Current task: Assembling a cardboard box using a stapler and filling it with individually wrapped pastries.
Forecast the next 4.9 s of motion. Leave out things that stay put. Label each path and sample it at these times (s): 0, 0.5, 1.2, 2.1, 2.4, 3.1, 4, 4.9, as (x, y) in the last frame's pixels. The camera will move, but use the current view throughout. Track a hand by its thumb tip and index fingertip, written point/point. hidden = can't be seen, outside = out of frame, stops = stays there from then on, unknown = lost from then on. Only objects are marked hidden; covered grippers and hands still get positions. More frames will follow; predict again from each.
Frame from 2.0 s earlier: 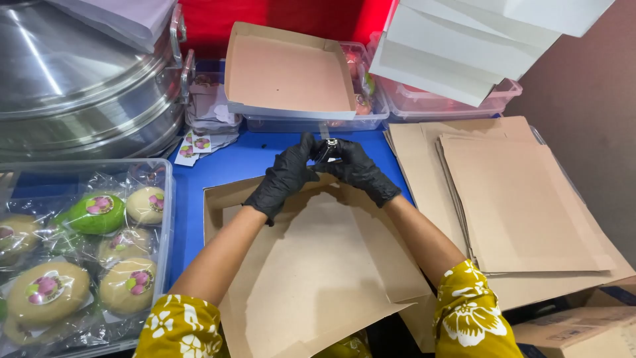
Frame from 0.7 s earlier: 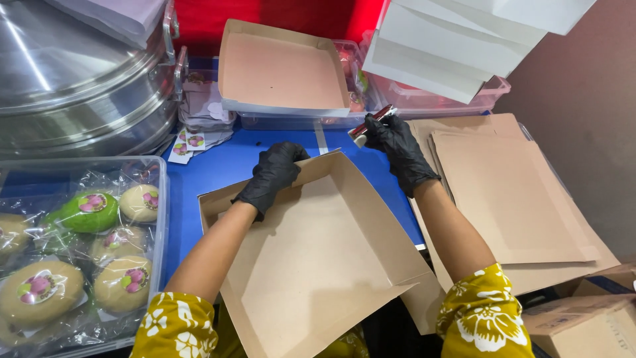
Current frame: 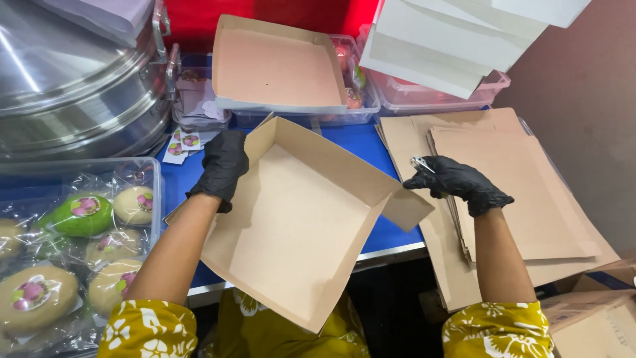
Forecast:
brown cardboard box: (293, 219) (301, 221) (290, 232) (325, 226) (338, 231) (331, 223) (324, 227) (322, 231)
small metal stapler: (423, 166) (426, 147) (390, 189) (344, 136) (327, 144) (343, 127) (318, 138) (322, 128)
left hand: (257, 176)/(250, 152) (269, 128)/(257, 105) (370, 183)/(373, 167) (314, 126)/(313, 120) (290, 143)/(289, 135) (256, 139)/(254, 134) (250, 138)/(240, 131) (242, 128)/(239, 130)
right hand: (407, 184)/(418, 184) (412, 162)/(418, 149) (378, 199)/(389, 184) (348, 144)/(346, 130) (325, 149)/(324, 135) (336, 139)/(337, 127) (309, 147)/(316, 140) (313, 139)/(318, 131)

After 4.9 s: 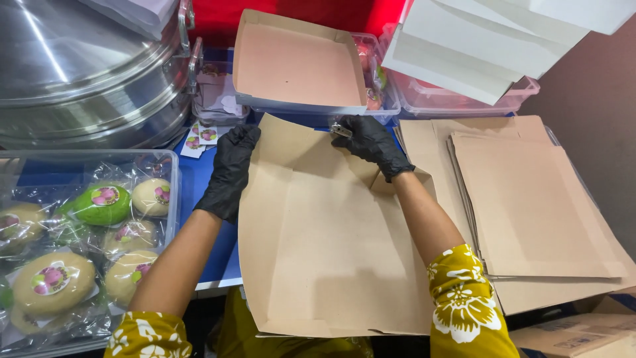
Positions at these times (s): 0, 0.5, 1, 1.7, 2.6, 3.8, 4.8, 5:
brown cardboard box: (336, 234) (342, 244) (345, 248) (352, 254) (346, 227) (344, 240) stops
small metal stapler: (342, 130) (328, 145) (334, 146) (326, 161) (331, 136) (298, 141) (302, 137) (304, 137)
left hand: (261, 126)/(258, 128) (294, 142)/(290, 132) (311, 158)/(310, 153) (304, 158)/(305, 156) (276, 142)/(275, 139) (278, 151)/(279, 151) (301, 155)/(294, 138) (290, 166)/(290, 134)
right hand: (332, 141)/(337, 132) (321, 156)/(323, 148) (327, 160)/(325, 140) (330, 166)/(328, 160) (343, 107)/(324, 119) (286, 152)/(291, 144) (288, 149)/(290, 140) (285, 153)/(288, 138)

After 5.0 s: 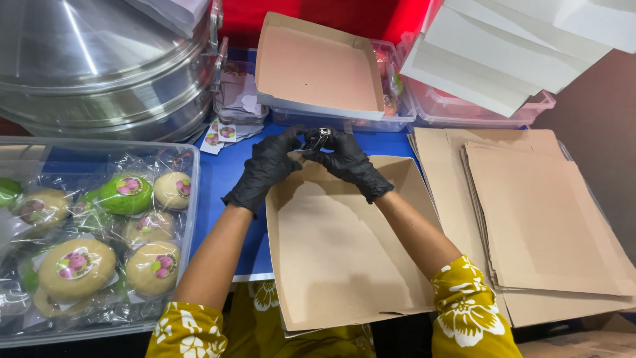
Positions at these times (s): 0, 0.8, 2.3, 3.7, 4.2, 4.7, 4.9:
small metal stapler: (320, 139) (337, 140) (343, 141) (320, 141) stops
left hand: (304, 167)/(306, 135) (295, 156)/(298, 152) (308, 164)/(311, 157) (297, 156)/(297, 152) (321, 150)/(317, 133) (318, 165)/(315, 141) (314, 171)/(313, 138)
right hand: (302, 154)/(305, 139) (323, 144)/(327, 131) (338, 133)/(334, 132) (307, 153)/(311, 136) (307, 154)/(310, 141) stops

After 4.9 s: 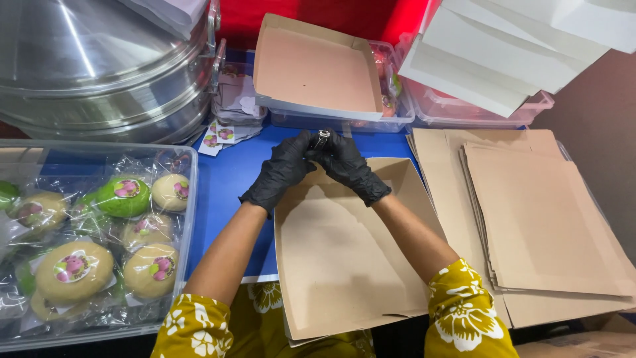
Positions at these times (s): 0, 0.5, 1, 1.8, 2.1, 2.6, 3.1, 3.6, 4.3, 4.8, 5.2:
brown cardboard box: (356, 249) (356, 248) (360, 240) (347, 223) (335, 212) (308, 200) (296, 195) (298, 213) stops
small metal stapler: (321, 140) (344, 136) (426, 140) (432, 144) stops
wrapped round cream-colored pastry: (171, 192) (171, 192) (171, 192) (171, 192) (171, 192) (171, 192) (177, 170) (276, 140) (307, 166) (305, 188) (309, 179)
left hand: (312, 171)/(311, 139) (298, 167)/(302, 143) (285, 160)/(286, 149) (282, 141)/(280, 134) (259, 132)/(256, 125) (172, 172)/(158, 153) (162, 154)/(159, 160) (286, 142)/(257, 100) (310, 135)/(308, 133) (310, 155)/(306, 156) (322, 180)/(308, 149)
right hand: (307, 153)/(309, 142) (331, 142)/(336, 126) (420, 133)/(425, 132) (427, 147)/(438, 146) (409, 126)/(411, 121) (362, 145)/(363, 128) (356, 152)/(359, 142) (399, 128)/(401, 120) (318, 142)/(325, 136) (310, 156)/(314, 145) (314, 148)/(320, 130)

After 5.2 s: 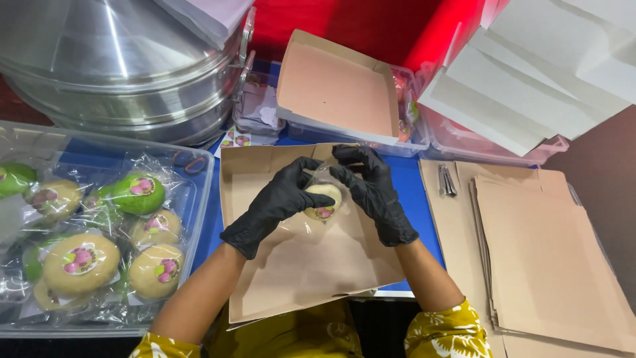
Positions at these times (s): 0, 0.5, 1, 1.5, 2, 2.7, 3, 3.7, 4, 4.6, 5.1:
wrapped round cream-colored pastry: (322, 199) (316, 198) (315, 198) (313, 198) (319, 189) (329, 168) (315, 166) (311, 164) (312, 173) (313, 168) (304, 178)
left hand: (335, 201)/(323, 168) (328, 205)/(321, 174) (328, 206)/(320, 186) (320, 208)/(317, 187) (317, 196)/(313, 171) (293, 159)/(292, 157) (278, 136)/(281, 138) (273, 137)/(269, 130) (315, 144)/(320, 145) (297, 152)/(297, 149) (310, 167)/(301, 154)
right hand: (330, 168)/(338, 152) (323, 175)/(328, 165) (326, 173)/(327, 165) (323, 171)/(327, 171) (329, 155)/(331, 157) (363, 138)/(358, 139) (353, 145)/(351, 145) (354, 142)/(346, 152) (325, 164)/(322, 142) (298, 165)/(311, 147) (314, 156)/(322, 149)

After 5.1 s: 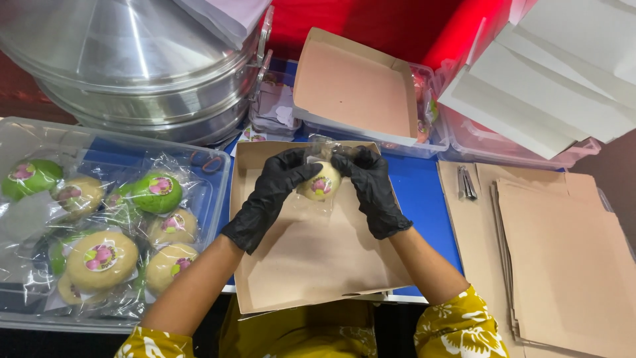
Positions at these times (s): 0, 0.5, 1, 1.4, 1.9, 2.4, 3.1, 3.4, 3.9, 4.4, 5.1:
wrapped round cream-colored pastry: (319, 180) (321, 186) (321, 168) (318, 165) (319, 174) (322, 174) (318, 167) (317, 176) (313, 176) (316, 181) (315, 186)
left hand: (326, 169)/(316, 156) (330, 206)/(321, 176) (298, 151)/(300, 148) (290, 148)/(295, 146) (295, 146)/(296, 153) (296, 153)/(293, 169) (317, 170)/(312, 156) (317, 180)/(311, 161) (316, 180)/(310, 159) (329, 194)/(321, 173) (326, 204)/(318, 177)
right hand: (330, 158)/(338, 151) (331, 162)/(338, 152) (347, 152)/(354, 153) (354, 152)/(358, 155) (332, 180)/(345, 134) (333, 180)/(347, 138) (344, 148)/(356, 124) (342, 146)/(339, 137) (339, 154)/(341, 150) (339, 162)/(345, 157) (331, 167)/(336, 160)

